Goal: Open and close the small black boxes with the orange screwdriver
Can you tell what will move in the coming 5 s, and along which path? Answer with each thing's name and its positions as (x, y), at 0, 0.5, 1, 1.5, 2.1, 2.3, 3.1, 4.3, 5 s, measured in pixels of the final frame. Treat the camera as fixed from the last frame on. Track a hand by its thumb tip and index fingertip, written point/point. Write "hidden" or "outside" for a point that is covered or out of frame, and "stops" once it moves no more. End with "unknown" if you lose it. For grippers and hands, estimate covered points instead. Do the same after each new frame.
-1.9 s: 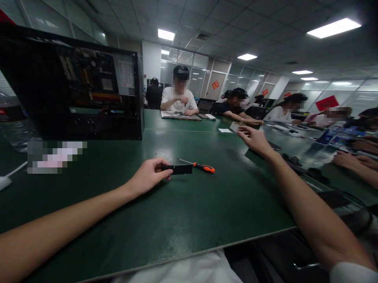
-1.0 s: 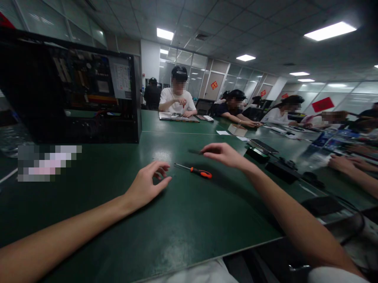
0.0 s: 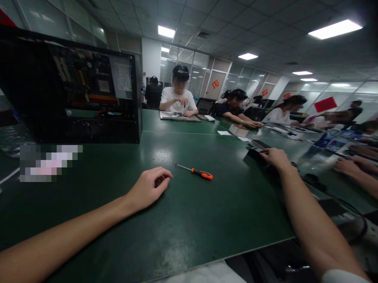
orange and black screwdriver: (199, 173) (199, 173) (199, 173) (199, 173) (199, 173) (199, 173) (199, 173) (196, 151) (203, 152)
flat black box lid: (258, 150) (256, 150) (254, 150) (251, 149) (251, 149) (251, 149) (258, 150) hidden hidden
small black box: (284, 174) (284, 174) (284, 174) (284, 174) (284, 174) (284, 174) (280, 163) (182, 180) (184, 187)
flat black box lid: hidden hidden hidden hidden hidden hidden (280, 157) (180, 173) (180, 178)
left hand: (170, 179)/(173, 181) (170, 182)/(173, 184) (171, 189)/(176, 190) (171, 191)/(176, 194) (171, 193)/(176, 195) (172, 193)/(176, 195) (172, 187)/(176, 188) (182, 180)/(184, 171) (183, 185)/(186, 174)
right hand: (259, 154)/(261, 154) (255, 153)/(258, 151) (257, 153)/(255, 154) (251, 152)/(250, 151) (248, 154)/(251, 150) (246, 153)/(251, 146) (263, 154)/(271, 154) (198, 154)/(196, 153) (203, 150)/(200, 149)

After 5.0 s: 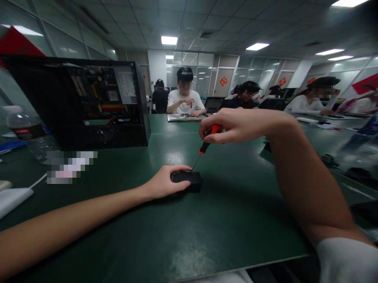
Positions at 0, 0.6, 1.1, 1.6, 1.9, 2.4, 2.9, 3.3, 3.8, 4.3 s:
orange and black screwdriver: (206, 145) (200, 145) (194, 143) (197, 146) (194, 147) (192, 155) (189, 157) (190, 155) (189, 155) (193, 150)
left hand: (190, 184)/(193, 172) (190, 184)/(193, 173) (189, 187)/(189, 173) (189, 187)/(192, 174) (190, 187)/(192, 174) (189, 186)/(187, 176) (190, 186)/(189, 176) (191, 187)/(189, 176) (186, 182)/(189, 177) (185, 179)/(187, 182)
right hand: (206, 143)/(204, 144) (203, 150)/(195, 145) (192, 150)/(187, 143) (199, 148)/(185, 145) (194, 148)/(185, 146) (189, 155)/(187, 153) (188, 157)/(188, 155) (189, 153)/(188, 152) (186, 154)/(185, 153) (187, 162)/(180, 159)

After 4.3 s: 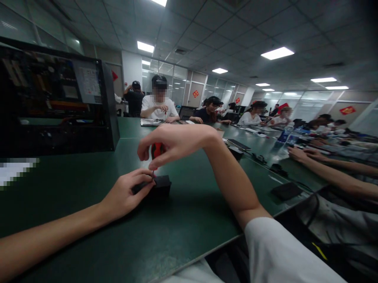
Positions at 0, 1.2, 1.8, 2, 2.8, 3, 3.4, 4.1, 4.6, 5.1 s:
orange and black screwdriver: (157, 154) (146, 158) (150, 157) (152, 158) (163, 157) (164, 160) (184, 155) (182, 154) stops
left hand: (152, 184)/(154, 187) (152, 185)/(147, 189) (152, 185)/(148, 188) (152, 185)/(149, 189) (154, 184)/(152, 188) (155, 187)/(158, 182) (160, 190)/(161, 179) stops
right hand: (151, 165)/(144, 164) (147, 160)/(137, 158) (151, 156)/(139, 159) (149, 160)/(142, 160) (163, 156)/(153, 158) (162, 166)/(157, 166) (185, 159)/(179, 161) stops

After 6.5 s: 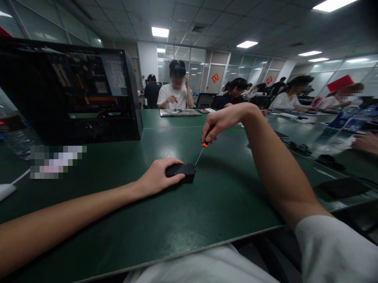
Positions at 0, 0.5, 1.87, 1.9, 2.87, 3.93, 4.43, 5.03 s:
orange and black screwdriver: (207, 141) (205, 144) (198, 163) (198, 164) (192, 164) stops
small black box: (184, 176) (185, 178) (184, 177) (183, 177) (174, 176) (287, 153) (291, 157) (291, 157)
flat black box lid: (181, 168) (182, 170) (181, 168) (181, 168) (169, 156) (174, 157) (176, 160) (271, 129)
left hand: (184, 176)/(184, 166) (183, 177)/(183, 167) (184, 176)/(182, 165) (184, 176)/(183, 165) (169, 152)/(168, 159) (172, 158)/(172, 161) (171, 162)/(175, 161) (174, 171)/(176, 173)
right hand: (209, 144)/(204, 146) (208, 149)/(202, 150) (193, 169)/(190, 167) (193, 169)/(190, 167) (178, 188)/(172, 166) (271, 146)/(271, 141) (175, 156)/(166, 155) (268, 130)/(269, 131)

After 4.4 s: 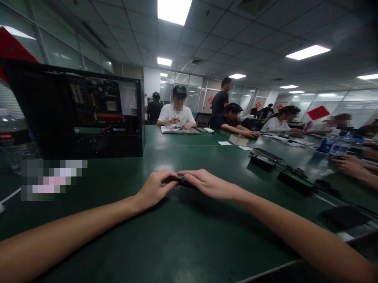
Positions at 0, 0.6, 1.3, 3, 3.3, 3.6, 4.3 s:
flat black box lid: (183, 181) (269, 152) (290, 172) (291, 173) (292, 174) (292, 174) hidden
left hand: (177, 183)/(181, 181) (180, 193)/(182, 195) stops
right hand: (184, 177)/(173, 175) (268, 153)/(268, 154) (287, 169)/(288, 170) (294, 174)/(287, 171) stops

